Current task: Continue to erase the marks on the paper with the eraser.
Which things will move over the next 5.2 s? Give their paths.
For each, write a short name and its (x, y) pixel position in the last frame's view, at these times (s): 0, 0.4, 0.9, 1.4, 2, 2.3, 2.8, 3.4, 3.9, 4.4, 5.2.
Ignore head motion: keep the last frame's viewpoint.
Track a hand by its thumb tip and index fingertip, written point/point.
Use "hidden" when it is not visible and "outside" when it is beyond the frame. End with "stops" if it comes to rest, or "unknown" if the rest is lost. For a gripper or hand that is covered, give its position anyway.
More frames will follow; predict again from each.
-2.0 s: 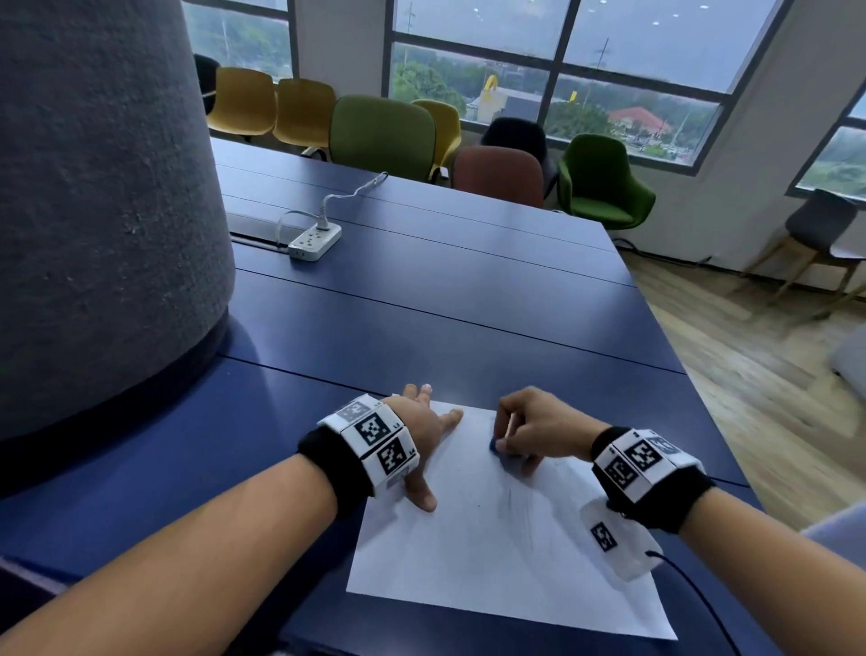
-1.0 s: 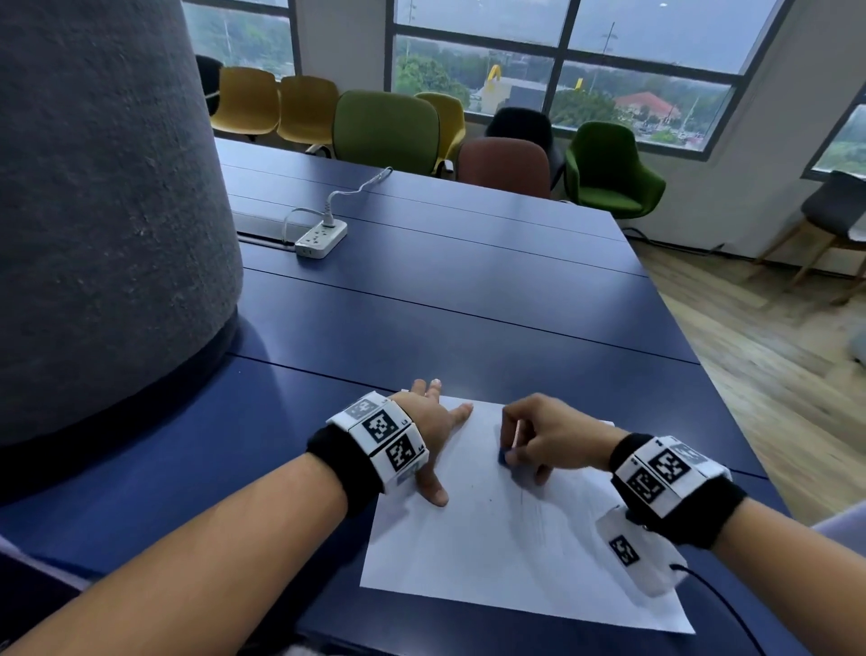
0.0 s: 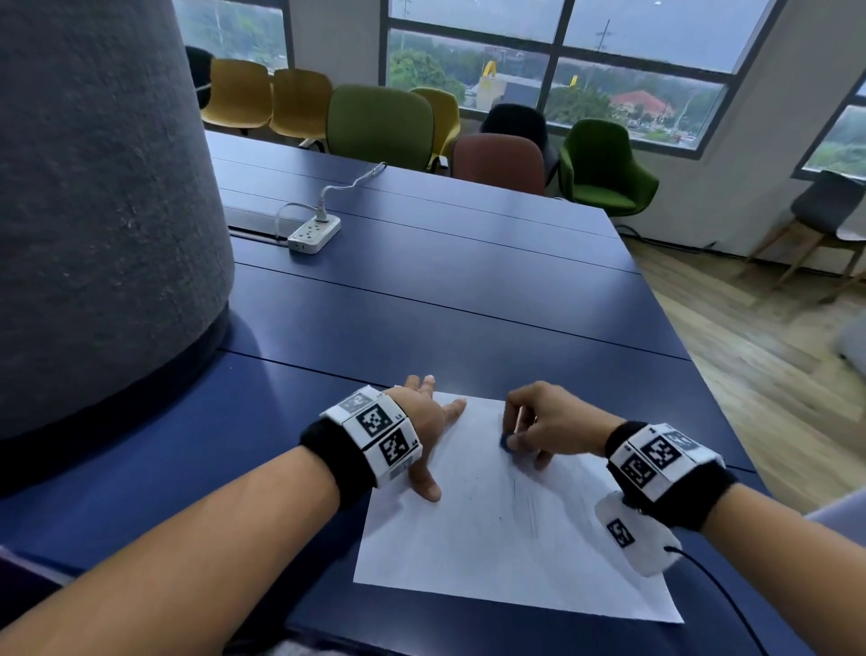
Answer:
small blue eraser: (506, 442) (505, 441) (512, 519) (515, 470) (513, 453) (505, 449) (502, 422) (514, 433) (516, 449) (515, 466) (530, 516)
right hand: (514, 448)/(514, 443) (516, 448)/(515, 443) (529, 505)/(517, 507) (528, 475)/(525, 472) (520, 453)/(519, 450) (514, 450)/(514, 446) (508, 427)/(508, 422) (520, 439)/(521, 433) (526, 455)/(523, 449) (525, 467)/(522, 461) (536, 520)/(532, 510)

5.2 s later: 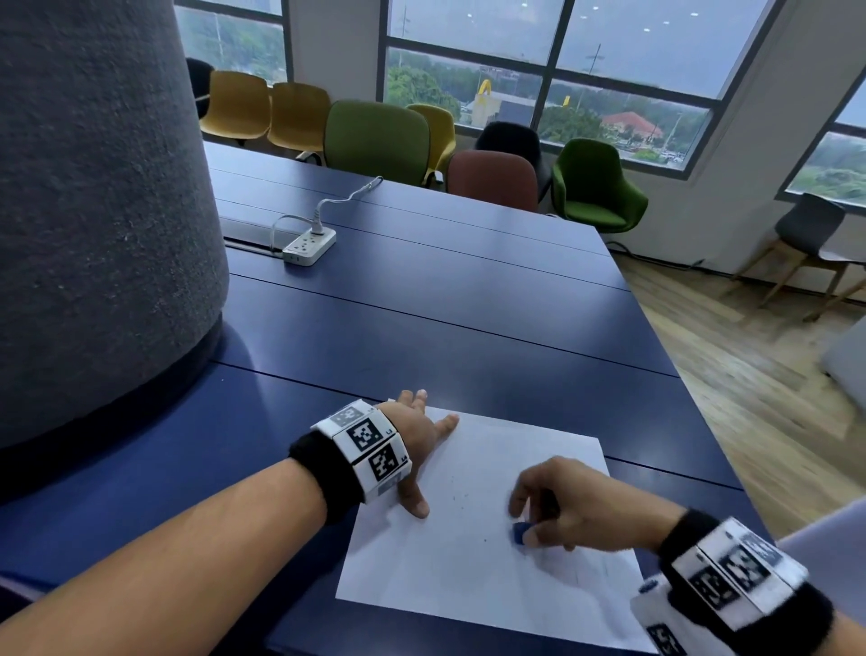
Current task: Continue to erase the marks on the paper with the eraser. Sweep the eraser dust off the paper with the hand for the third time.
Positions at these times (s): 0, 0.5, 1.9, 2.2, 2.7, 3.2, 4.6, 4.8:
small blue eraser: (521, 533) (603, 621) (599, 628) (599, 626) (596, 633) (609, 618) (515, 453) (513, 477)
left hand: (418, 515)/(456, 407) (409, 497)/(432, 422) (545, 517)/(526, 443) (506, 508)/(477, 432) (492, 513)/(463, 438) (487, 534)/(490, 425) (485, 541)/(499, 425) (485, 543)/(497, 425)
right hand: (527, 537)/(523, 527) (585, 619)/(565, 540) (580, 623)/(575, 548) (583, 625)/(580, 574) (583, 631)/(579, 578) (593, 627)/(598, 614) (517, 458)/(522, 452) (516, 481)/(519, 471)

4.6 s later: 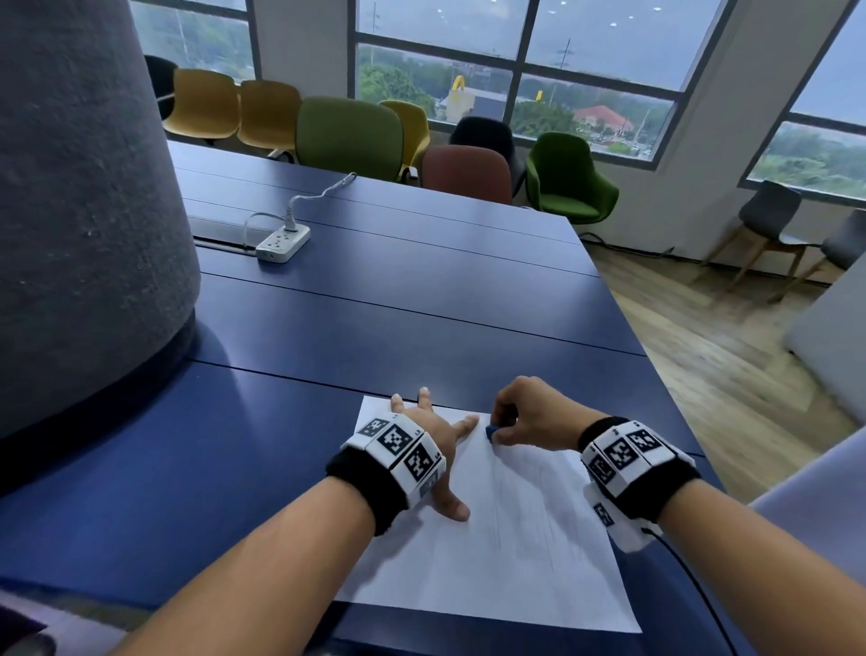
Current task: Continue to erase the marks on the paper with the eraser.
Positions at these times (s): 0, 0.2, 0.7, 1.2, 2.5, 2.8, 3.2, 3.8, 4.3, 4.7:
small blue eraser: (491, 433) (490, 456) (496, 434) (505, 429) (490, 481) (491, 501) (483, 481) (495, 525) (499, 523) (497, 471)
right hand: (494, 438)/(498, 432) (493, 459)/(496, 450) (498, 441)/(503, 437) (504, 436)/(513, 434) (495, 495)/(502, 482) (496, 518)/(500, 503) (487, 497)/(494, 485) (502, 537)/(501, 524) (504, 531)/(505, 519) (502, 478)/(509, 472)

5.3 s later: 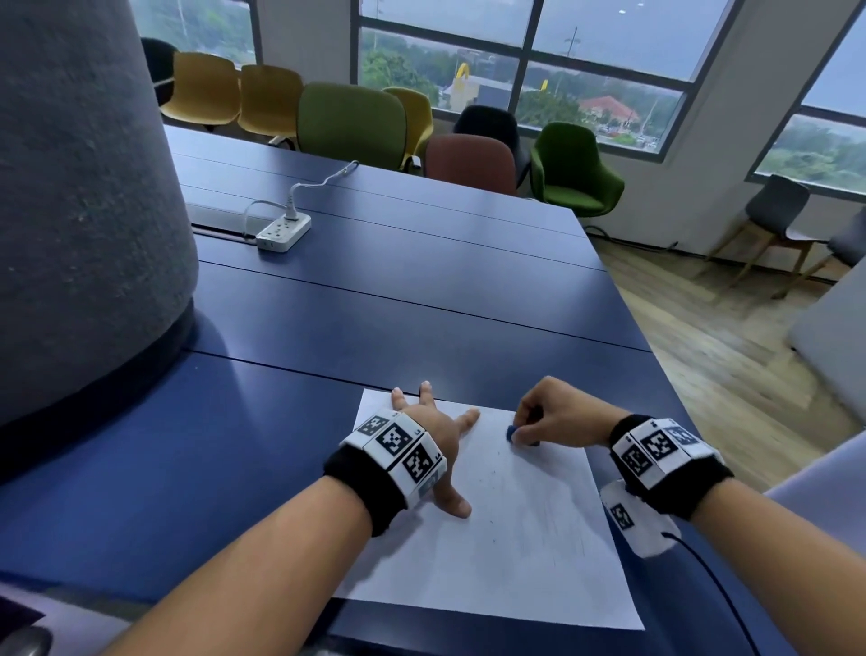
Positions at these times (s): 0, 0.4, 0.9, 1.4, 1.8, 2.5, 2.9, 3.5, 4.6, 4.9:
small blue eraser: (511, 434) (510, 450) (504, 478) (489, 448) (491, 451) (493, 421) (497, 421) (500, 449) (498, 466) (503, 472)
white sheet of paper: (480, 506) (480, 506) (480, 506) (480, 506) (480, 506) (480, 506) (480, 506) (446, 526) stops
left hand: (466, 516)/(476, 402) (465, 516)/(476, 401) (465, 517)/(477, 403) (465, 516)/(475, 402) (465, 516)/(474, 403) (464, 515)/(477, 403) (464, 516)/(477, 403) (433, 542)/(464, 426) (447, 556)/(476, 428) (447, 555)/(476, 428)
right hand: (516, 440)/(523, 442) (516, 457)/(522, 458) (509, 490)/(514, 480) (492, 458)/(501, 451) (492, 464)/(500, 455) (496, 433)/(502, 425) (499, 431)/(505, 424) (504, 455)/(502, 451) (501, 473)/(506, 464) (504, 479)/(511, 470)

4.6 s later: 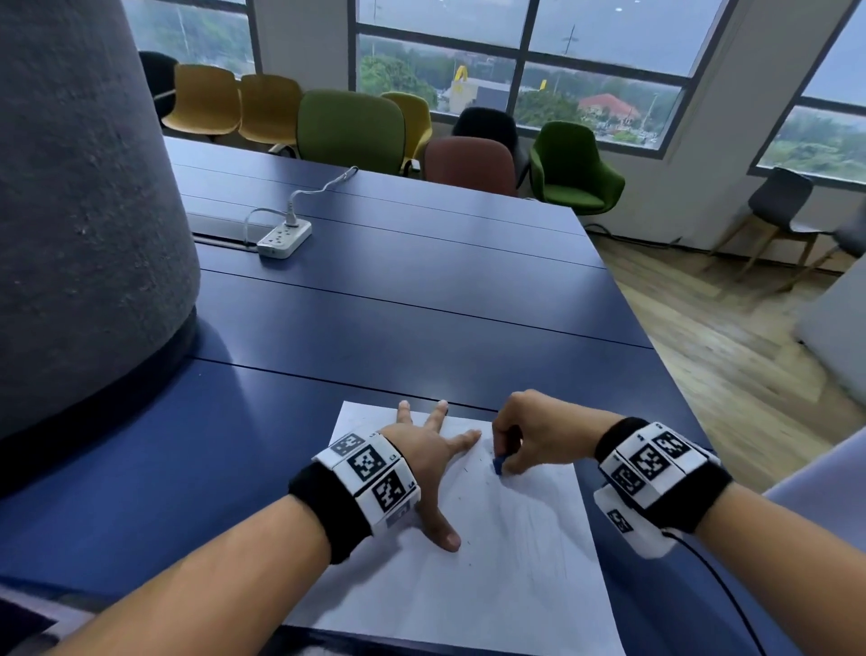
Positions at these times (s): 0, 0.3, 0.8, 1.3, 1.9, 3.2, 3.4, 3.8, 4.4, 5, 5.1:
small blue eraser: (499, 464) (504, 469) (503, 462) (493, 507) (490, 540) (508, 523) (506, 532) (497, 478) (514, 503) (507, 461) (510, 478)
left hand: (449, 554)/(476, 427) (450, 553)/(477, 426) (449, 552)/(476, 425) (449, 554)/(477, 426) (450, 554)/(478, 425) (452, 570)/(491, 446) (450, 580)/(491, 446) (452, 581)/(498, 445) (449, 580)/(485, 441) (447, 578)/(478, 438) (447, 579)/(478, 438)
right hand: (502, 470)/(507, 462) (505, 476)/(512, 467) (506, 473)/(509, 464) (496, 519)/(500, 504) (495, 554)/(500, 536) (509, 537)/(516, 524) (507, 547)/(510, 533) (497, 493)/(506, 482) (518, 513)/(520, 499) (510, 469)/(516, 461) (515, 484)/(520, 475)

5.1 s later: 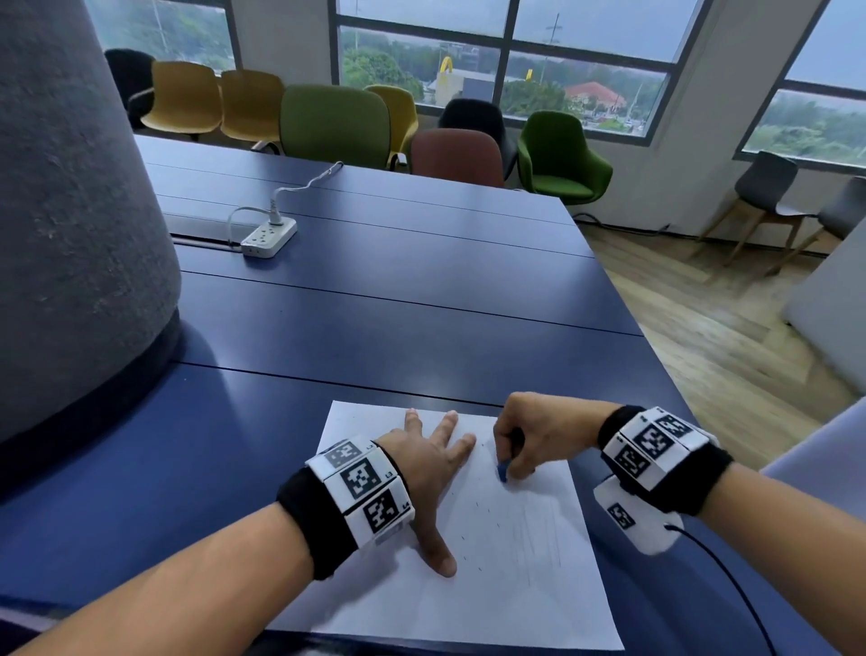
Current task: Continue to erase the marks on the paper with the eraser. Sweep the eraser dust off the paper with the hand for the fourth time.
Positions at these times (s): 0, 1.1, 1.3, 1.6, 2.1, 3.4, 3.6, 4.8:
small blue eraser: (503, 471) (567, 590) (568, 590) (568, 592) (568, 592) (569, 592) (570, 592) (507, 435)
left hand: (443, 575)/(471, 432) outside/(552, 562) (475, 589)/(468, 484) (525, 648)/(538, 535) (546, 540)/(533, 455) (516, 528)/(502, 449) (478, 526)/(469, 417) (455, 544)/(492, 413)
right hand: (509, 476)/(513, 467) (554, 612)/(540, 576) (551, 608)/(543, 579) (550, 607)/(546, 575) (545, 603)/(556, 591) (549, 605)/(565, 603) (550, 602)/(562, 600) (506, 443)/(520, 439)

